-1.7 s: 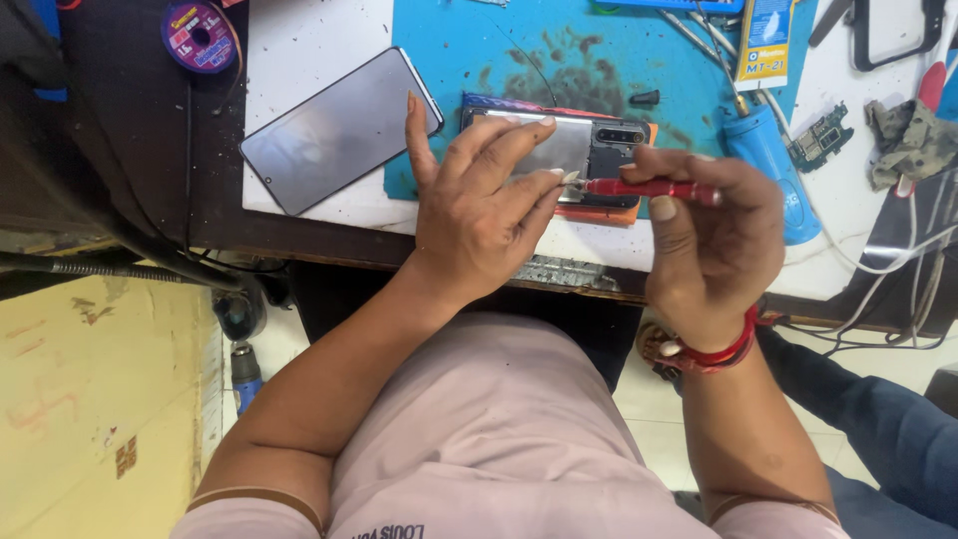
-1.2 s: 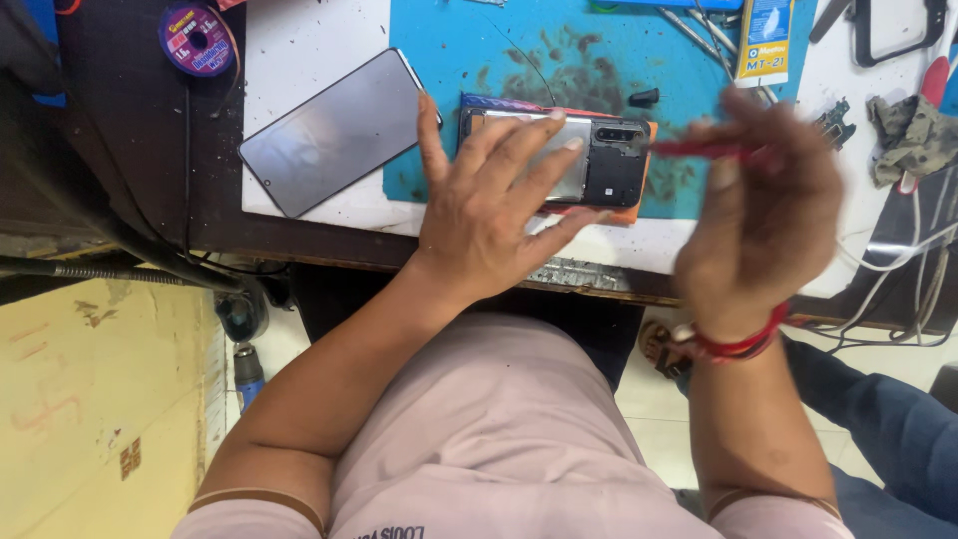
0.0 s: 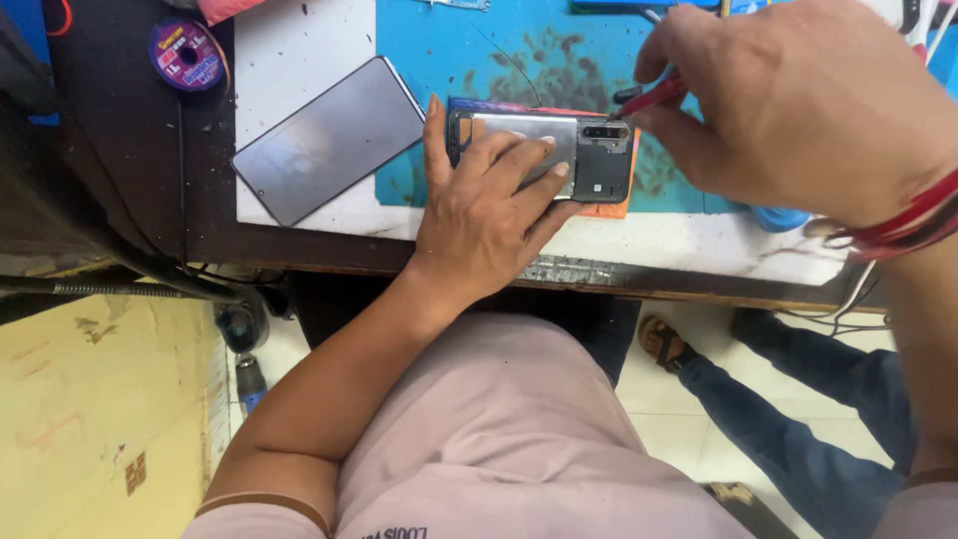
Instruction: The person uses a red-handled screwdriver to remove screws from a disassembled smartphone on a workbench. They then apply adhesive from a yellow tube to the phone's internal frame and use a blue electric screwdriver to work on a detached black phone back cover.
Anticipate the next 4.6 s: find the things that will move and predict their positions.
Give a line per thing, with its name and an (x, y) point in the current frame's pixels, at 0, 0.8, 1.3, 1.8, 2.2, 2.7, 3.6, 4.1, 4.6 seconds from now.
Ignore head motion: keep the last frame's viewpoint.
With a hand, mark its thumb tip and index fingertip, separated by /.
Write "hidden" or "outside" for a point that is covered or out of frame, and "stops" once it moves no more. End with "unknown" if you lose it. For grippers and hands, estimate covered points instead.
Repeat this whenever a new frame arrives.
red precision screwdriver: (654, 97) (641, 100) (651, 80) (660, 61) (640, 125) (642, 137) (632, 165) (593, 192) (697, 141)
left hand: (574, 208)/(560, 172) (573, 207)/(558, 170) (580, 214)/(559, 171) (545, 174)/(526, 139) (535, 171)/(532, 158) (546, 176)/(544, 157) (547, 183)/(537, 177) (547, 186)/(540, 179) (578, 211)/(556, 184)
right hand: (651, 89)/(719, 88) (655, 80)/(716, 76) outside (680, 50)/(715, 14) (662, 117)/(695, 85) (673, 126)/(699, 94) (635, 168)/(683, 125) (590, 199)/(627, 159) (711, 145)/(759, 108)

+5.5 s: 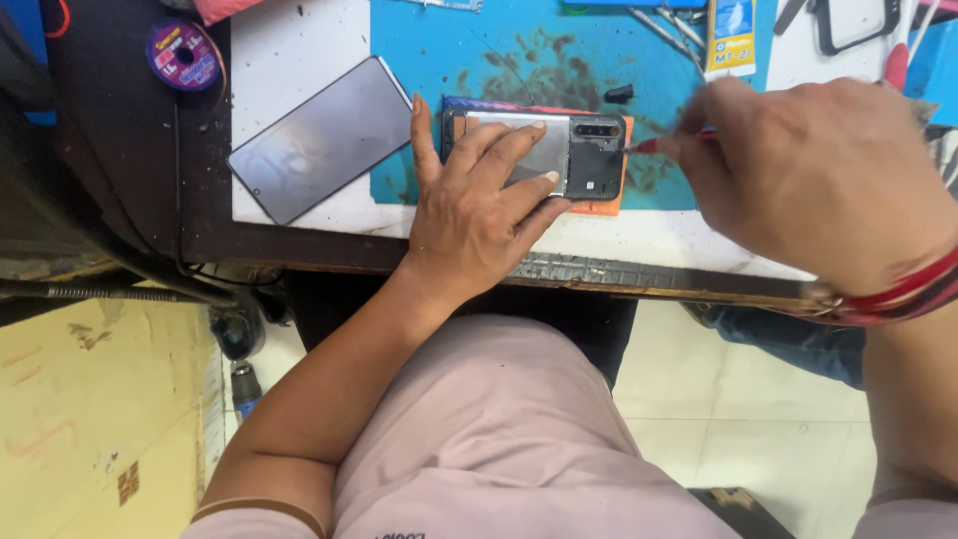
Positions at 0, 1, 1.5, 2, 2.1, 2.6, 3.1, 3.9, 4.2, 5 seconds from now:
red precision screwdriver: (656, 145) (714, 93) (603, 149) (598, 172) (595, 175) (556, 197) (576, 154) (532, 155) (532, 146) (532, 125)
disassembled smartphone with exposed battery: (536, 154) (536, 154) (536, 154) (536, 154) (536, 154) (536, 154) (555, 155) stops
left hand: (566, 207)/(551, 183) (564, 208)/(538, 169) (520, 199)/(479, 152) (512, 196)/(503, 190) (513, 196)/(502, 191) (507, 191)/(498, 189) (517, 210)/(446, 124) (518, 207)/(460, 125) (515, 205)/(464, 127) (516, 207)/(468, 130)
right hand: (678, 129)/(738, 147) (653, 116)/(680, 91) (605, 160)/(656, 126) (606, 171)/(655, 137) (598, 177)/(650, 141) (554, 206)/(589, 178) (585, 164)/(627, 108) (500, 163)/(516, 127) (500, 158)/(548, 145) (517, 126)/(555, 110)

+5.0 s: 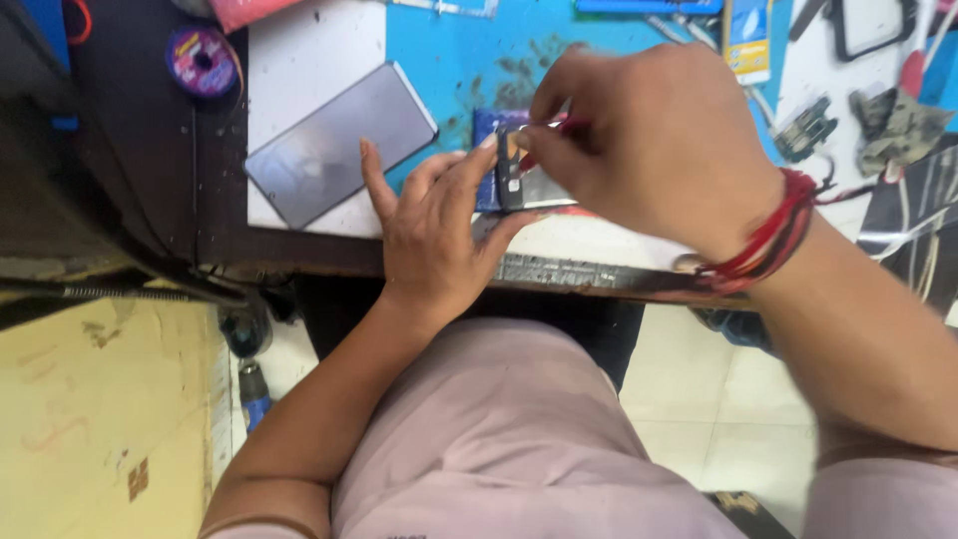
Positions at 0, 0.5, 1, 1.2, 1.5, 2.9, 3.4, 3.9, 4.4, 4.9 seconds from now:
red precision screwdriver: (551, 138) (566, 3) (589, 115) (585, 126) (577, 141) hidden hidden (594, 1) (621, 56) (600, 166)
left hand: (531, 215)/(486, 140) (524, 187)/(480, 109) (502, 169)/(487, 136) (502, 172)/(492, 158) (496, 174)/(487, 164) (539, 211)/(479, 91) (535, 212)/(477, 95) (540, 208)/(485, 95) (512, 177)/(481, 120) (510, 183)/(502, 173)
right hand: (536, 138)/(574, 124) (564, 16)/outside (609, 97)/(642, 58) (597, 110)/(632, 75) (578, 142)/(624, 92) (516, 122)/(556, 106) (513, 110)/(541, 101) outside (629, 60)/(666, 22) (610, 169)/(648, 139)

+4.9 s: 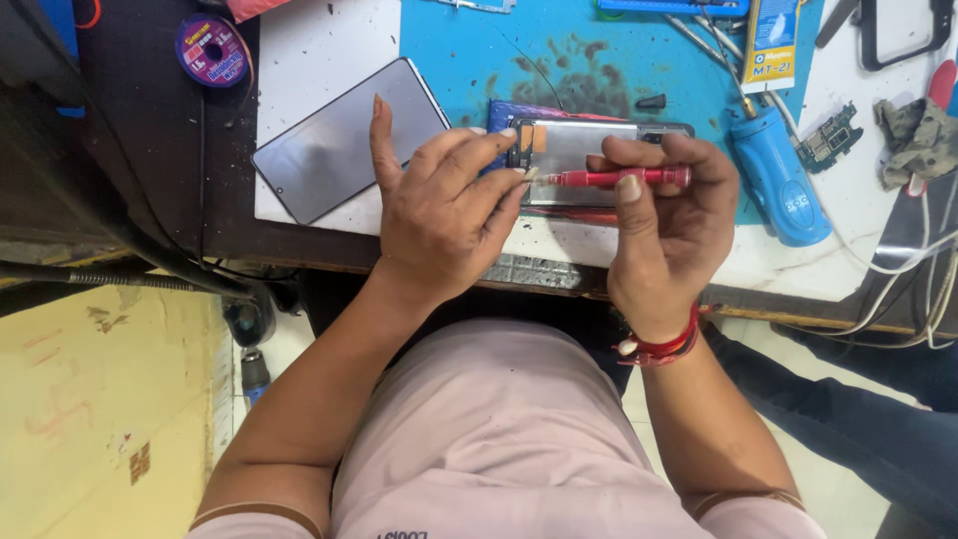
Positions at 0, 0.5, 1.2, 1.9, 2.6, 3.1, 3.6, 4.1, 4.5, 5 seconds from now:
red precision screwdriver: (614, 177) (599, 119) (575, 90) (568, 87) (563, 83) hidden hidden hidden hidden hidden
yellow adhesive tube: (771, 43) (771, 43) (771, 43) (771, 43) (771, 43) (771, 43) (786, 18) (725, 70) (634, 71) (694, 83)
phone display with grey glass: (350, 141) (350, 141) (350, 141) (350, 141) (350, 141) (366, 131) (331, 122) stops
left hand: (522, 188)/(515, 179) (553, 210)/(517, 135) (549, 213)/(517, 156) (549, 215)/(520, 163) (546, 221)/(518, 162) (396, 177)/(334, 107) (591, 271)/(596, 226) (615, 275)/(623, 188) (615, 270)/(613, 182) (614, 271)/(616, 183)
right hand: (623, 180)/(663, 152) (607, 126)/(639, 71) (543, 100)/(575, 73) (527, 95)/(573, 67) (569, 49)/(600, 49) (611, 225)/(621, 216) (766, 71)/(821, 29) (742, 64)/(741, 66) (621, 71)/(630, 55) (709, 64)/(713, 60)

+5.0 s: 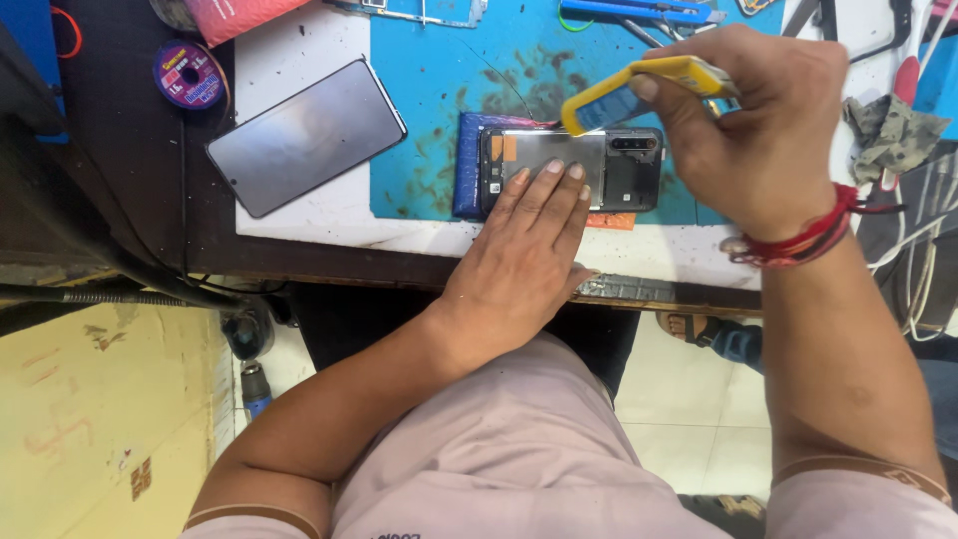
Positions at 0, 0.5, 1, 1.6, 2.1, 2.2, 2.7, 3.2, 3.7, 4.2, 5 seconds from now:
yellow adhesive tube: (644, 93) (760, 115) (730, 238) (584, 192) (528, 176) (525, 177) (520, 240) (582, 260) (686, 261) (737, 239) (696, 208)
left hand: (587, 275)/(584, 189) (586, 277)/(584, 190) (583, 279)/(580, 191) (517, 240)/(464, 147) (504, 230)/(440, 131) (503, 231)/(441, 130) (498, 228)/(446, 135) (501, 229)/(494, 170) stops
right hand: (657, 74)/(660, 70) (761, 113)/(780, 106) (738, 238)/(752, 227) (600, 193)/(614, 177) (540, 176)/(551, 157) (537, 175)/(549, 157) (559, 246)/(544, 222) (597, 247)/(609, 241) (701, 248)/(717, 248) (754, 240)/(773, 234) (716, 208)/(737, 200)

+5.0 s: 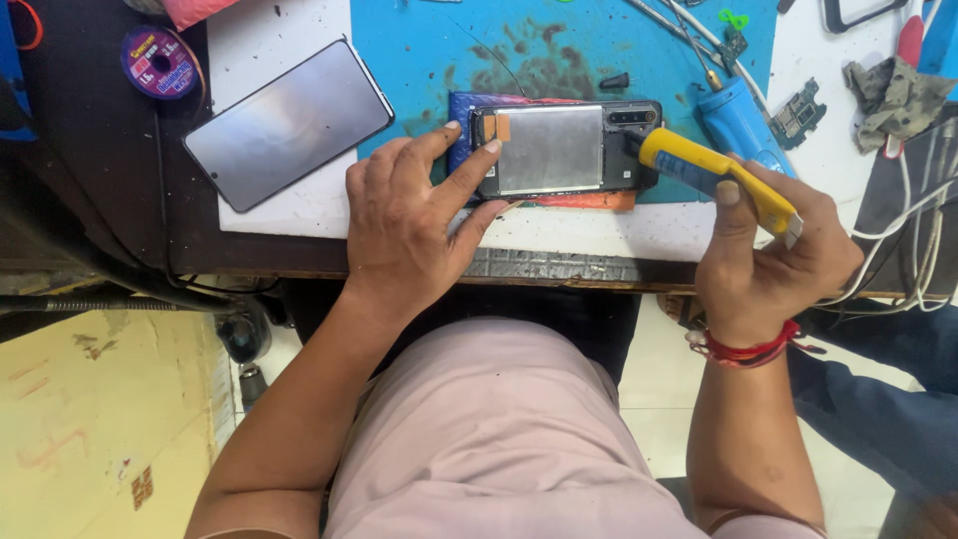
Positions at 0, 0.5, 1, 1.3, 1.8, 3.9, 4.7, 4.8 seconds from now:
yellow adhesive tube: (716, 175) (753, 178) (752, 140) (725, 138) (696, 161) outside stops
blue electric screwdriver: (742, 129) (742, 129) (742, 129) (742, 129) (742, 129) (742, 129) (829, 147) (794, 217)
left hand: (502, 211)/(495, 145) (505, 209)/(495, 144) (504, 208)/(495, 142) (504, 208)/(495, 142) (504, 208)/(495, 144) (534, 246)/(512, 182) (409, 172)/(541, 139) (398, 176)/(530, 135)
right hand: (731, 178)/(753, 169) (769, 178)/(788, 174) (765, 142)/(784, 138) (737, 137)/(755, 132) (707, 152)/(729, 150) unknown

